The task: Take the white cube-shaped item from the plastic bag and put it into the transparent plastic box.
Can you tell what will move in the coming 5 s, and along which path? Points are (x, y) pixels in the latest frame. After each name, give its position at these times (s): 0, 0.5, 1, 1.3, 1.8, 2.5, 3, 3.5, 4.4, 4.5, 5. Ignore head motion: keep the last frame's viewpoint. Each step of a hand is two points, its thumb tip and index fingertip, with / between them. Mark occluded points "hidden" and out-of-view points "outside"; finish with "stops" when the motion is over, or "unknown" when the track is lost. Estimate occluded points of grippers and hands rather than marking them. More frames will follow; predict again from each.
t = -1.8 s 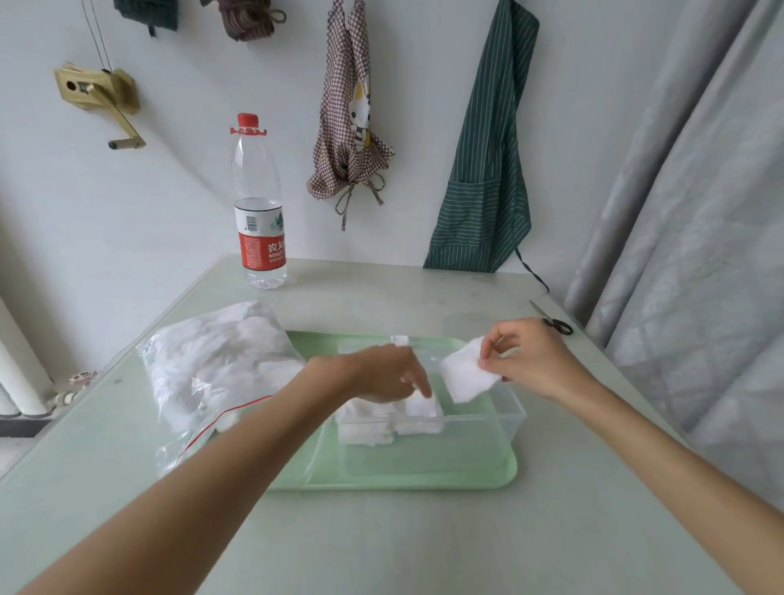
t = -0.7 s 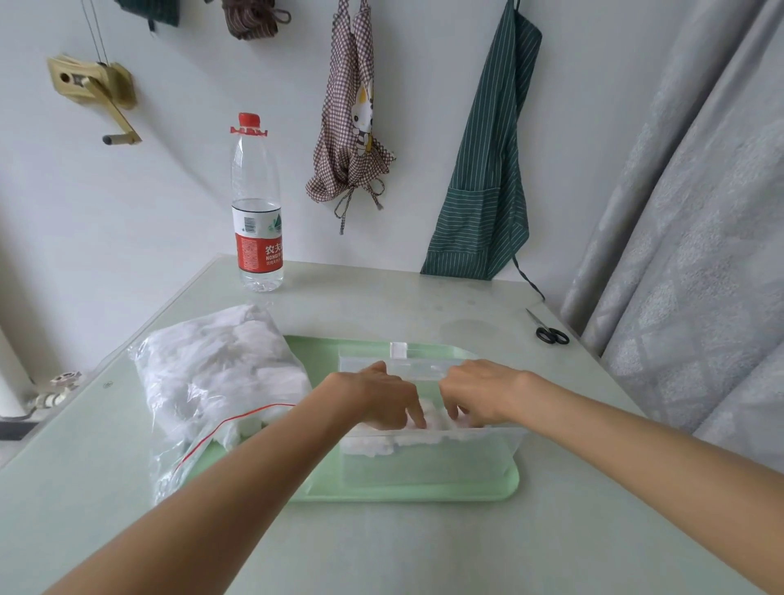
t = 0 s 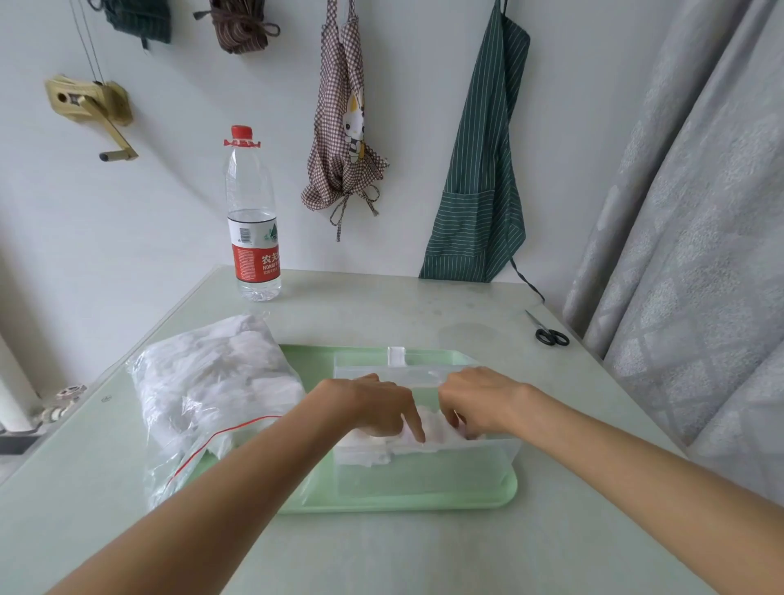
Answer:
clear zip bag of cotton pads: (214, 395) (214, 395) (209, 404) (207, 420) (232, 404) (227, 394) (231, 384) (235, 413) (235, 408) (230, 411) (233, 401)
white cotton pad stack: (463, 432) (465, 423) (467, 415) stops
left hand: (388, 412)/(429, 436) (253, 408)/(261, 367) (201, 392)/(219, 416) (188, 370)/(194, 381) (186, 333)/(175, 346) (179, 308)/(174, 312) (168, 307)/(162, 304) (178, 340)/(165, 370) (200, 430)/(222, 408) (181, 442)/(201, 428) (202, 411)/(215, 386)
right hand: (464, 415)/(451, 418) (382, 398)/(368, 395) (275, 390)/(262, 389) (283, 417)/(256, 399) (264, 394)/(257, 396) (264, 323)/(275, 321) (271, 289)/(276, 307) (261, 345)/(289, 329) (284, 383)/(276, 385) (283, 388)/(275, 389) (289, 374)/(279, 373)

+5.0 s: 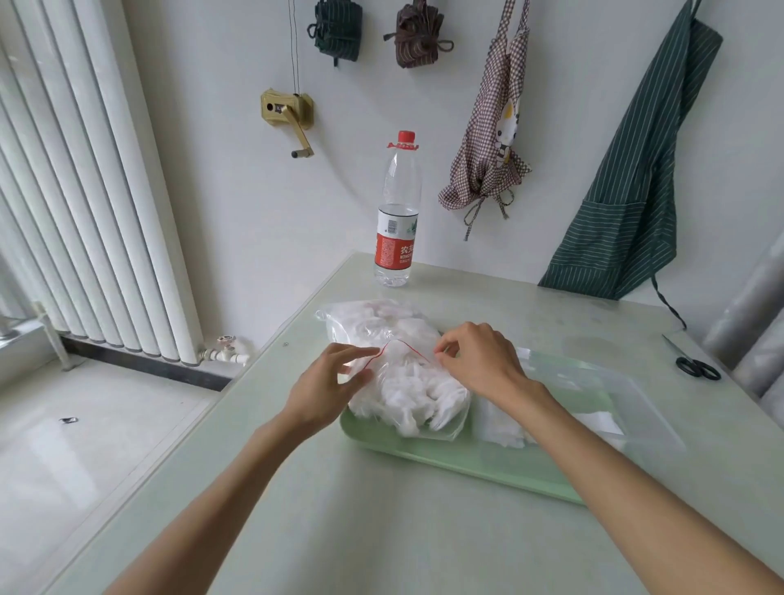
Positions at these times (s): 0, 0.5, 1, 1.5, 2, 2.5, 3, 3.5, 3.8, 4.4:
clear zip bag of cotton pads: (392, 364) (383, 358) (385, 347) (390, 343) (419, 347) stops
thin white cotton pad: hidden hidden hidden hidden hidden hidden (551, 311) (559, 405) stops
white cotton pad stack: hidden hidden hidden (434, 375) (483, 316) (566, 319) (598, 343) (628, 340) (626, 345) (560, 378)
left hand: (374, 367)/(384, 349) (372, 387)/(381, 372) (393, 403)/(391, 357) (397, 396)/(398, 353) (427, 311)/(430, 299) (569, 315)/(564, 315) (543, 319)/(547, 316) (566, 398)/(568, 397) (572, 390)/(578, 392) (544, 356)/(562, 355)
right hand: (443, 350)/(432, 349) (414, 425)/(405, 416) (413, 395)/(413, 393) (422, 376)/(421, 373) (500, 318)/(503, 309) (570, 316)/(574, 305) (610, 337)/(614, 326) (640, 338)/(650, 324) (637, 347)/(652, 334) (574, 376)/(574, 367)

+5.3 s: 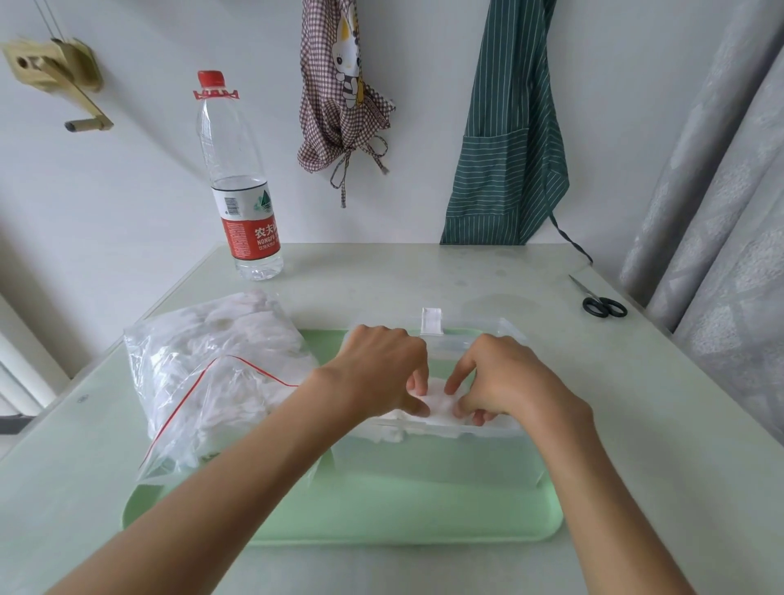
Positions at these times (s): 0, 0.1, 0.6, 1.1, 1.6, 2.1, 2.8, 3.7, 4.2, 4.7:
clear zip bag of cotton pads: (218, 378) (218, 378) (218, 378) (218, 378) (189, 378) (197, 377) (183, 385) stops
white cotton pad stack: (439, 402) (436, 403) (430, 392) (426, 384) stops
white cotton pad stack: hidden hidden hidden hidden (295, 435) (293, 388) (278, 349) (381, 276) (483, 373) (485, 388)
white cotton pad stack: hidden hidden hidden hidden hidden hidden (262, 334) (270, 317) (334, 289) (382, 308)
left hand: (439, 404)/(430, 380) (432, 408)/(430, 382) (425, 388)/(418, 366) (252, 380)/(251, 351) (258, 423)/(257, 365) (247, 413)/(259, 363) (264, 321)/(292, 343) (255, 309)/(283, 315) (321, 277)/(344, 285) (371, 297)/(392, 302)
right hand: (460, 415)/(446, 397) (457, 415)/(442, 396) (443, 393)/(432, 374) (373, 347)/(358, 343) (314, 475)/(290, 449) (288, 407)/(272, 396) (302, 334)/(311, 281) (394, 285)/(382, 267) (501, 348)/(484, 356) (495, 372)/(471, 367)

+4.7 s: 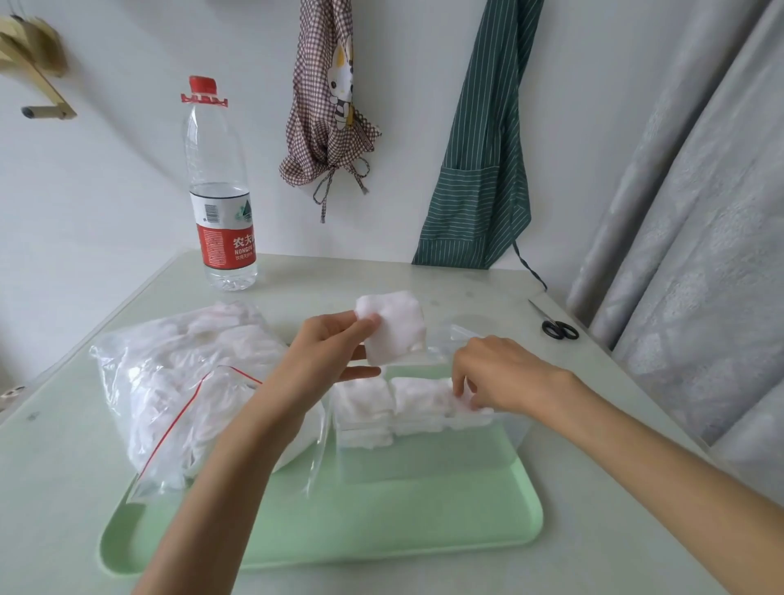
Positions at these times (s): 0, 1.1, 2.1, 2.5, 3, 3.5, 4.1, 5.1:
white cotton pad stack: (392, 326) (473, 333) (454, 402) (467, 391) stops
white cotton pad stack: hidden hidden hidden hidden (283, 441) (303, 381) (359, 350) (386, 323)
left hand: (378, 316)/(397, 321) (400, 341)/(421, 341) (393, 387)/(432, 402) (269, 333)/(315, 322) (230, 366)/(234, 364) (243, 297)/(275, 317) (338, 330)/(340, 335) (401, 339)/(384, 314)
right hand: (478, 388)/(455, 383) (482, 330)/(475, 326) (468, 397)/(454, 387) (460, 355)/(443, 344) (278, 438)/(252, 428) (300, 383)/(299, 371) (352, 350)/(344, 321) (394, 306)/(383, 308)

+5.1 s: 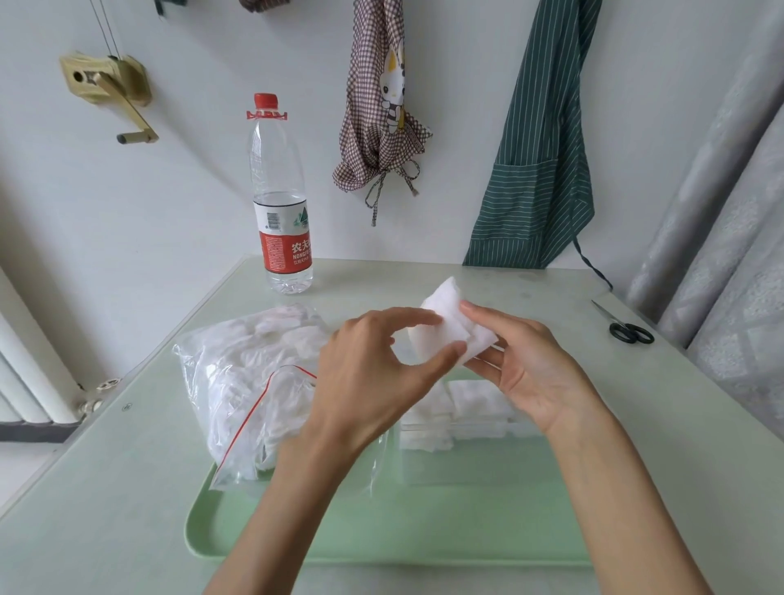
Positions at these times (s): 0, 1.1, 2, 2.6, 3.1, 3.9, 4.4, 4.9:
white cotton pad stack: (448, 324) (419, 317) (425, 302) (439, 330) (490, 324) (453, 402) (479, 395) (479, 395)
left hand: (466, 340)/(446, 315) (417, 313)/(429, 299) (410, 302)/(437, 290) (432, 313)/(442, 325) (455, 338)/(458, 345) (425, 384)/(434, 373) (304, 345)/(317, 342) (270, 407)/(293, 380)
right hand: (457, 306)/(444, 309) (429, 320)/(422, 289) (447, 301)/(448, 279) (449, 306)/(449, 289) (498, 321)/(494, 297) (473, 416)/(453, 392) (477, 370)/(462, 367) (304, 424)/(293, 414)

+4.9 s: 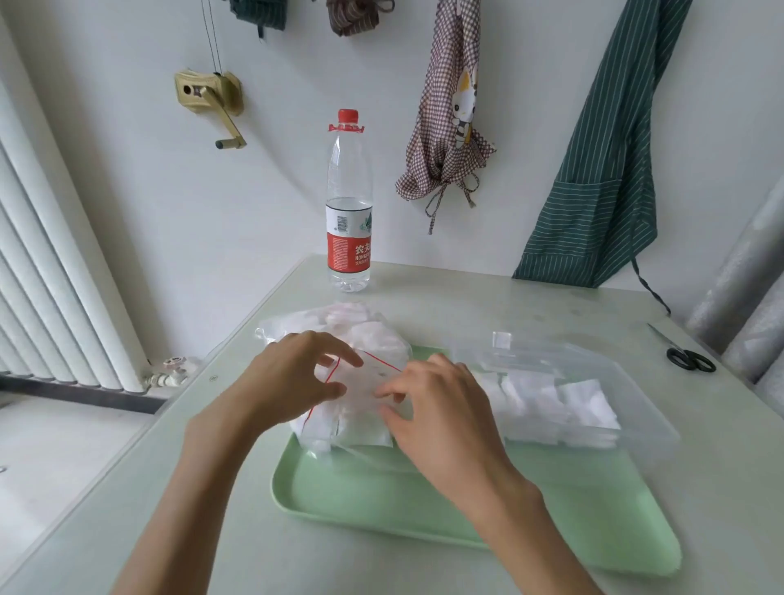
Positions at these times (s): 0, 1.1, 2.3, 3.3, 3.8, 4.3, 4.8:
white cotton pad stack: hidden (427, 343) (606, 429) (607, 461) stops
left hand: (346, 389)/(368, 368) (408, 319)/(406, 325) (582, 408)/(574, 405) (598, 461)/(603, 439) (482, 359)/(499, 351) (412, 409)/(416, 371) (412, 441)/(402, 414)
right hand: (379, 407)/(370, 396) (439, 347)/(437, 333) (645, 409)/(618, 409) (647, 414)/(620, 400) (656, 362)/(645, 352) (428, 382)/(427, 352) (439, 384)/(431, 372)

